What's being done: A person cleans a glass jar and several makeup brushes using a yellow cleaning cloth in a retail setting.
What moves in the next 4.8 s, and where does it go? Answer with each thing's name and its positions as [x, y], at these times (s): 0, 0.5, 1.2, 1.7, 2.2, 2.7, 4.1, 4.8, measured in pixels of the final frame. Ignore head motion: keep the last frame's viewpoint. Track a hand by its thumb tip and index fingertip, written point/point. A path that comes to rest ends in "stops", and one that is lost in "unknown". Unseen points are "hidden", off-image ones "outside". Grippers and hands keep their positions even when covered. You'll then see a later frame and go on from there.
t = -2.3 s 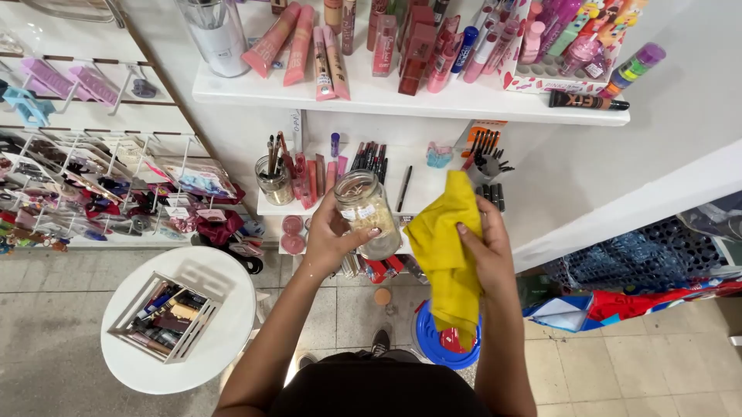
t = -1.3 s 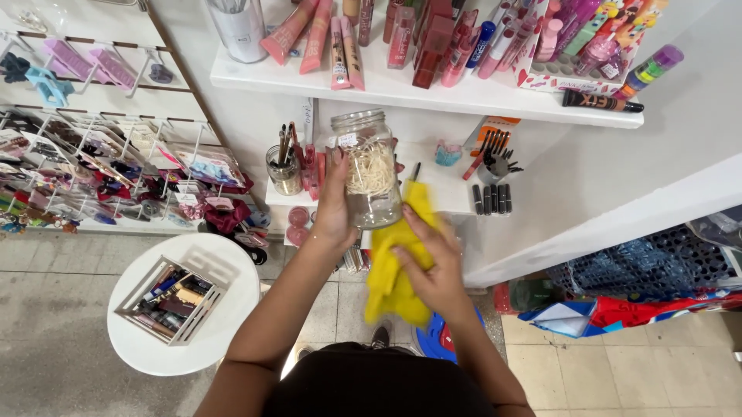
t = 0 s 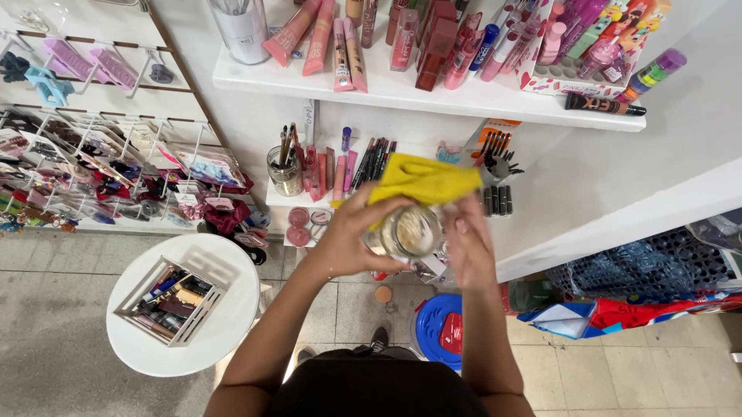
clear glass jar with shredded paper: [402, 232] [404, 229] [403, 231] [385, 221] [383, 217] [386, 216] [376, 201] [373, 211]
yellow cleaning cloth: [420, 183] [408, 182] [411, 182] [479, 206] [423, 243] [444, 245] [404, 267] [439, 243]
left hand: [409, 268]/[414, 201] [406, 248]/[400, 204] [406, 259]/[402, 199] [400, 250]/[390, 194] [403, 243]/[390, 191] [392, 249]/[387, 191] [394, 213]/[402, 192] [338, 179]/[363, 188]
right hand: [455, 219]/[454, 172] [390, 296]/[402, 241] [428, 214]/[459, 157] [499, 192]/[526, 188] [428, 229]/[422, 190] [433, 212]/[455, 175] [384, 237]/[387, 227] [422, 228]/[434, 220]

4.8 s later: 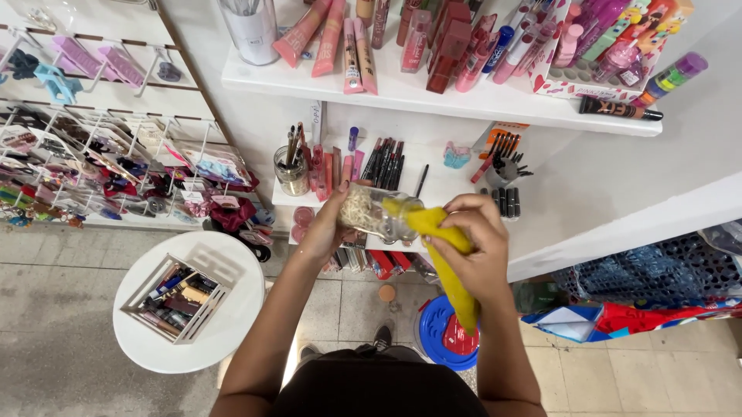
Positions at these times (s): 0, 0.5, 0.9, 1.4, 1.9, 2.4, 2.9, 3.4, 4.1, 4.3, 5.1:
clear glass jar with shredded paper: [380, 213] [374, 213] [375, 216] [379, 223] [380, 221] [382, 213] [377, 202] [379, 217] [382, 216] [382, 212] [384, 228]
yellow cleaning cloth: [448, 249] [419, 229] [421, 254] [430, 265] [425, 251] [425, 246] [394, 215] [425, 245] [428, 235] [420, 237] [433, 240]
left hand: [346, 181]/[371, 189] [340, 179]/[358, 175] [363, 205]/[369, 171] [336, 193]/[373, 165] [363, 218]/[375, 174] [356, 201]/[359, 168] [358, 179]/[367, 157] [346, 231]/[369, 168] [360, 235]/[381, 200] [366, 227]/[365, 156] [352, 251]/[378, 204]
right hand: [431, 233]/[443, 225] [442, 254]/[410, 234] [416, 252]/[413, 239] [425, 253]/[419, 235] [424, 249]/[418, 241] [425, 247]/[419, 230] [416, 233]/[404, 224] [427, 244]/[421, 222] [433, 238]/[427, 218] [427, 238]/[420, 222] [435, 243]/[433, 219]

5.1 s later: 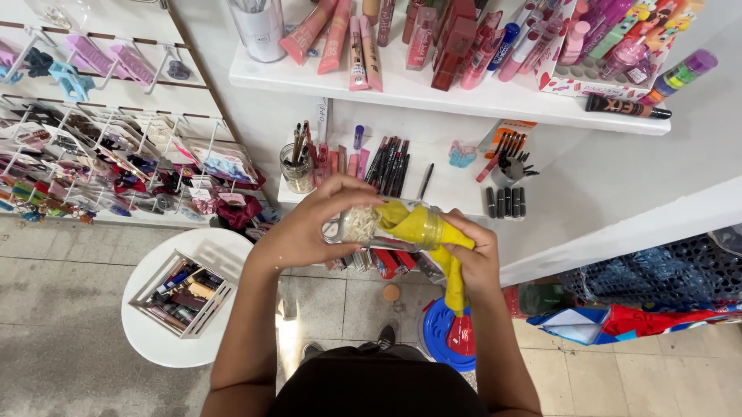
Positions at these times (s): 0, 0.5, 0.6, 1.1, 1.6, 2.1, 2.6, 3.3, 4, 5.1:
clear glass jar with shredded paper: [390, 224] [375, 216] [372, 212] [383, 208] [380, 200] [400, 233] [399, 249] [401, 256] [400, 247] [373, 208]
yellow cleaning cloth: [438, 237] [444, 235] [443, 231] [471, 230] [481, 226] [443, 218] [455, 212] [454, 215] [515, 268] [403, 225]
left hand: [358, 246]/[384, 199] [351, 216]/[380, 185] [362, 218]/[376, 184] [373, 234]/[374, 186] [388, 242]/[365, 186] [416, 276]/[398, 195] [409, 276]/[401, 233] [407, 295]/[415, 231] [396, 282]/[396, 201] [383, 207]/[363, 148]
right hand: [441, 240]/[438, 216] [465, 243]/[453, 236] [470, 240]/[459, 235] [490, 240]/[491, 229] [493, 236]/[500, 223] [460, 233]/[460, 214] [466, 224]/[470, 204] [467, 222]/[464, 201] [531, 250]/[532, 234] [391, 261]/[396, 220]

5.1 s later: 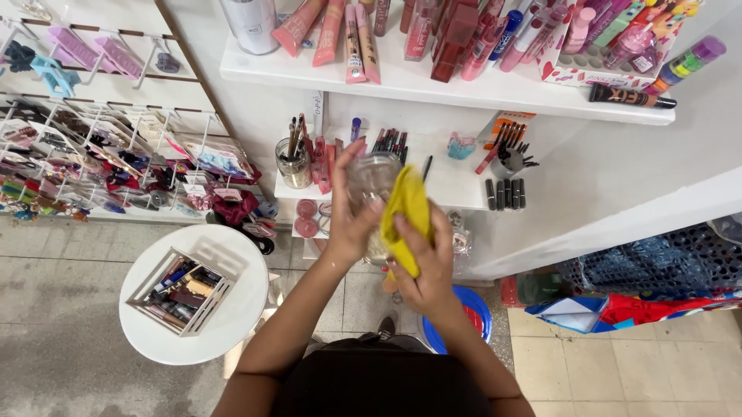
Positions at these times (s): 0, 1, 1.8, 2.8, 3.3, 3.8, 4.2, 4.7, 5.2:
clear glass jar with shredded paper: [373, 203] [391, 184] [413, 224] [401, 178] [386, 189] [386, 197] [396, 205] [407, 191] [425, 225]
yellow cleaning cloth: [405, 220] [401, 247] [435, 235] [410, 230] [377, 258] [384, 254] [407, 251] [434, 228] [450, 212]
left hand: [384, 202]/[363, 141] [411, 186]/[381, 143] [422, 216]/[414, 171] [376, 180]/[396, 157] [353, 179]/[388, 179] [360, 188]/[386, 187] [369, 195]/[388, 190] [391, 217]/[377, 157] [429, 256]/[412, 193]
right hand: [392, 257]/[397, 215] [431, 227]/[420, 200] [457, 208]/[431, 184] [398, 267]/[397, 215] [368, 291]/[363, 270] [370, 290]/[365, 268] [397, 273]/[413, 241] [413, 252]/[439, 207] [475, 234]/[456, 201]

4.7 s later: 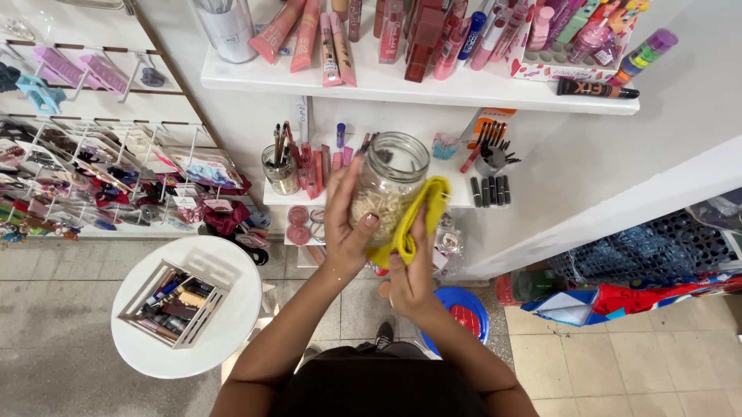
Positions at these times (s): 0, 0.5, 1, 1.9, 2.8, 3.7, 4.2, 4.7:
clear glass jar with shredded paper: [386, 188] [407, 220] [406, 221] [368, 198] [378, 198] [369, 187] [376, 172] [385, 182]
yellow cleaning cloth: [415, 222] [433, 208] [437, 196] [402, 228] [379, 253] [384, 237] [408, 192] [425, 166]
left hand: [372, 213]/[356, 157] [414, 250]/[392, 189] [411, 251]/[389, 187] [385, 228]/[339, 165] [352, 180]/[373, 151] [346, 177]/[360, 143] [358, 172]/[356, 128] [372, 182]/[374, 140]
right hand: [396, 247]/[418, 202] [458, 227]/[438, 197] [461, 216]/[439, 193] [410, 245]/[392, 233] [369, 290]/[363, 271] [378, 268]/[371, 245] [415, 204]/[408, 168] [430, 174]/[436, 134]

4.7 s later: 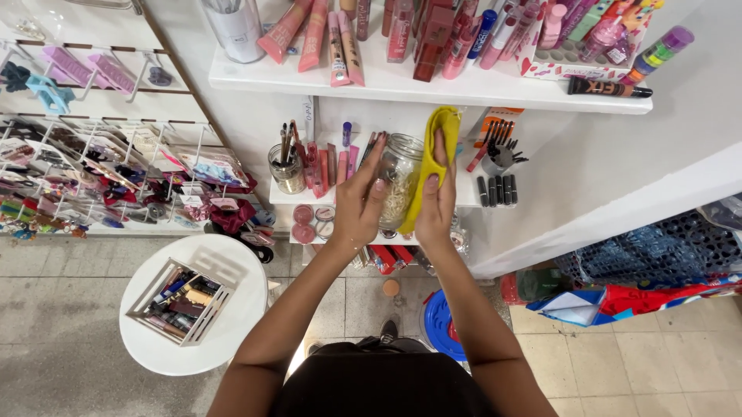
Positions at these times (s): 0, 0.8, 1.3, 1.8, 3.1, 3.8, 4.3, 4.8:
clear glass jar with shredded paper: [394, 182] [377, 165] [407, 182] [423, 193] [463, 158] [398, 158] [372, 177] [365, 152]
yellow cleaning cloth: [435, 166] [389, 220] [432, 191] [413, 229] [467, 184] [399, 204] [395, 194] [373, 202]
left hand: [381, 182]/[383, 139] [374, 169]/[358, 135] [383, 173]/[393, 144] [426, 202]/[420, 170] [447, 170]/[443, 157] [374, 169]/[374, 148] [368, 185]/[351, 136] [342, 160]/[340, 134]
right hand: [439, 173]/[446, 132] [417, 190]/[409, 180] [455, 182]/[440, 161] [450, 193]/[439, 175] [462, 206]/[465, 173] [397, 226]/[393, 197] [417, 167]/[403, 145] [374, 227]/[369, 195]

